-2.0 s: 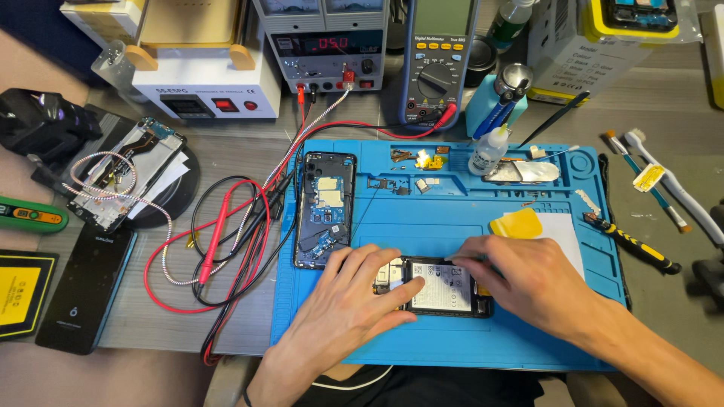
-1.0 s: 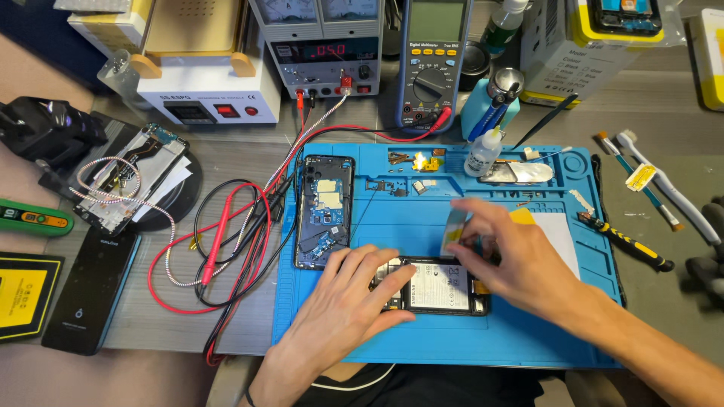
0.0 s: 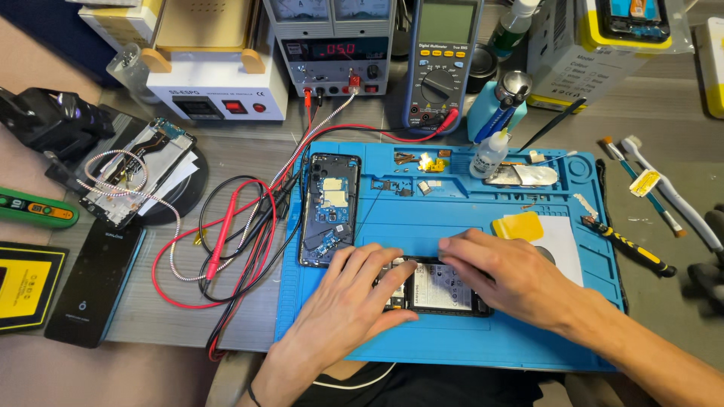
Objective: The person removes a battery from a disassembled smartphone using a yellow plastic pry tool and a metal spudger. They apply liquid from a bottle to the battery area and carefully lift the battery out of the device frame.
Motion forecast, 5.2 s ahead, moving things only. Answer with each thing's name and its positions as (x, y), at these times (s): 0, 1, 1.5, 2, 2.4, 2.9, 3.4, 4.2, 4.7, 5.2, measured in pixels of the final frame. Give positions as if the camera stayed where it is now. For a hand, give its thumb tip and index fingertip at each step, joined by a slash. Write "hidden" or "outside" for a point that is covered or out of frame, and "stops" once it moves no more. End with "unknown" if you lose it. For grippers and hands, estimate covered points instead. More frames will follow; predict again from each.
flat metal spudger with taped middle: (446, 245) (432, 218) (431, 248) (442, 219) (454, 224) (461, 247) (461, 225) (469, 223) (473, 249) (478, 223)
right hand: (451, 267)/(442, 251) (430, 239)/(435, 181) (432, 260)/(431, 242) (438, 238)/(446, 178) (449, 251)/(462, 188) (459, 260)/(460, 230) (455, 246)/(461, 183) (467, 242)/(470, 181) (473, 264)/(471, 243) (478, 242)/(481, 182)

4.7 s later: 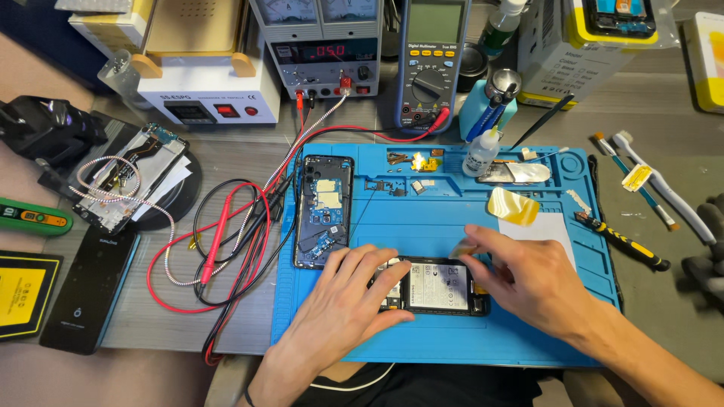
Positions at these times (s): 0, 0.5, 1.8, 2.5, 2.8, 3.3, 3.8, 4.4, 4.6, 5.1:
flat metal spudger with taped middle: (465, 246) (472, 220) (511, 228) stops
black rounded plastic pry tool: hidden hidden (471, 258) (453, 254) (450, 252) (445, 250) (443, 249) (440, 247) (443, 243) (442, 233)
left hand: (413, 316)/(404, 267) (413, 317)/(405, 266) (410, 314)/(410, 281) (408, 315)/(405, 280) (408, 315)/(405, 280) (409, 316)/(404, 280) (409, 315)/(402, 269) (410, 315)/(400, 268) (411, 314)/(400, 264) (409, 314)/(404, 257)
right hand: (468, 262)/(465, 241) (472, 240)/(474, 180) (490, 264)/(473, 247) (473, 257)/(456, 247) (475, 263)/(447, 251) (456, 246)/(439, 242) (469, 262)/(438, 252) (443, 240)/(428, 242) (442, 240)/(426, 239) (441, 242)/(415, 236)

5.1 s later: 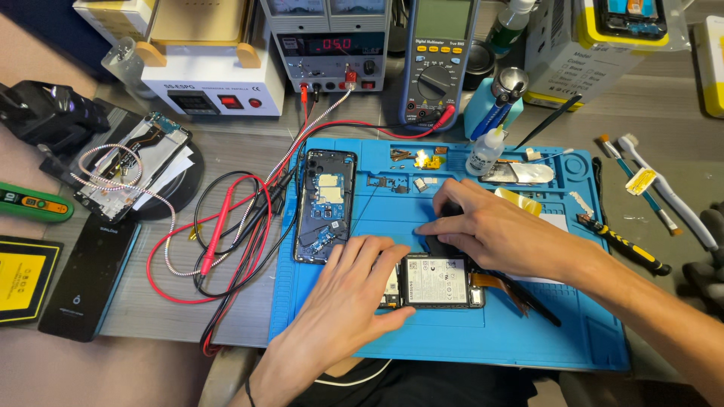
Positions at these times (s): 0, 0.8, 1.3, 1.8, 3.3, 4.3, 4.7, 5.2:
phone battery: (436, 280) (436, 280) (436, 280) (436, 280) (435, 283) (447, 318) stops
black rounded plastic pry tool: (446, 231) (428, 245) (417, 255) (435, 242) (438, 247) (515, 242) (545, 240) (561, 254)
left hand: (410, 310)/(407, 254) (419, 318)/(412, 251) (421, 316)/(406, 259) (420, 316)/(404, 261) (419, 318)/(403, 258) (401, 340)/(400, 262) (426, 349)/(413, 284) (433, 352)/(416, 304)
right hand: (444, 239)/(417, 232) (457, 258)/(431, 247) (451, 257)/(418, 245) (427, 242)/(415, 236) (420, 262)/(417, 252) (471, 341)/(507, 306) (504, 302)/(535, 246) (468, 350)/(484, 313)

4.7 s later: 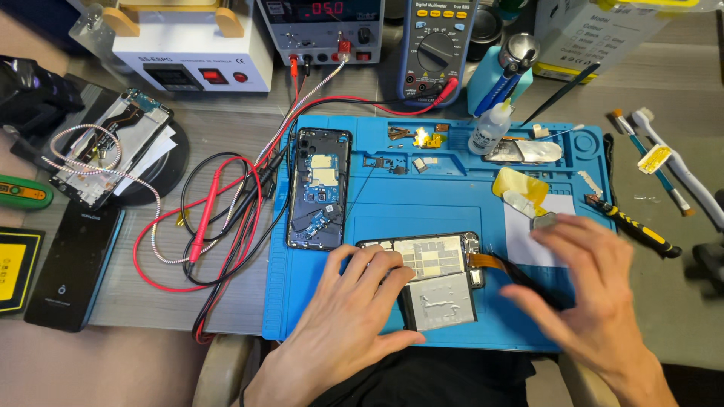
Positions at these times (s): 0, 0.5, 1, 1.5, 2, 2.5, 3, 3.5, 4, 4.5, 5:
phone battery: (440, 302) (440, 302) (440, 302) (453, 347) (493, 336) (441, 329) (431, 333) (442, 337) (436, 326) (427, 316) (426, 315)
phone frame with orange flex cable: (420, 261) (419, 264) (420, 263) (419, 260) (421, 237) stops
black rounded plastic pry tool: (549, 225) (565, 240) (565, 240) (565, 240) (565, 240) (565, 240) (565, 240) (568, 241) (568, 264) (455, 334) (450, 329)
left hand: (422, 340)/(409, 274) (429, 343)/(411, 295) (422, 372)/(411, 287) (386, 289)/(381, 240) (411, 298)/(405, 293) (404, 335)/(404, 341) (383, 356)/(372, 374) (417, 348)/(414, 284) (416, 347)/(412, 282) stops
right hand: (504, 291)/(539, 233) (466, 340)/(483, 303) (480, 358)/(496, 294) (457, 372)/(462, 306) (515, 353)/(530, 298) (452, 355)/(489, 307) (439, 354)/(452, 302) (594, 253)/(593, 253) (567, 277)/(563, 261) (466, 355)/(456, 335) (472, 359)/(450, 329)

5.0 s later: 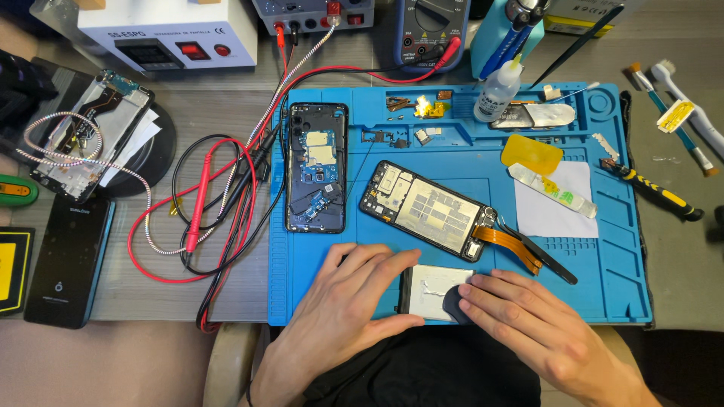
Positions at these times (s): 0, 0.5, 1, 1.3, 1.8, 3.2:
black rounded plastic pry tool: (459, 304) (461, 302) (454, 301) (457, 304) (443, 301) (445, 301)
right hand: (483, 333)/(460, 305) (484, 330)/(464, 301) (474, 328)/(453, 302) (479, 335)/(458, 306) (464, 326)/(441, 301) (467, 325)/(442, 302)

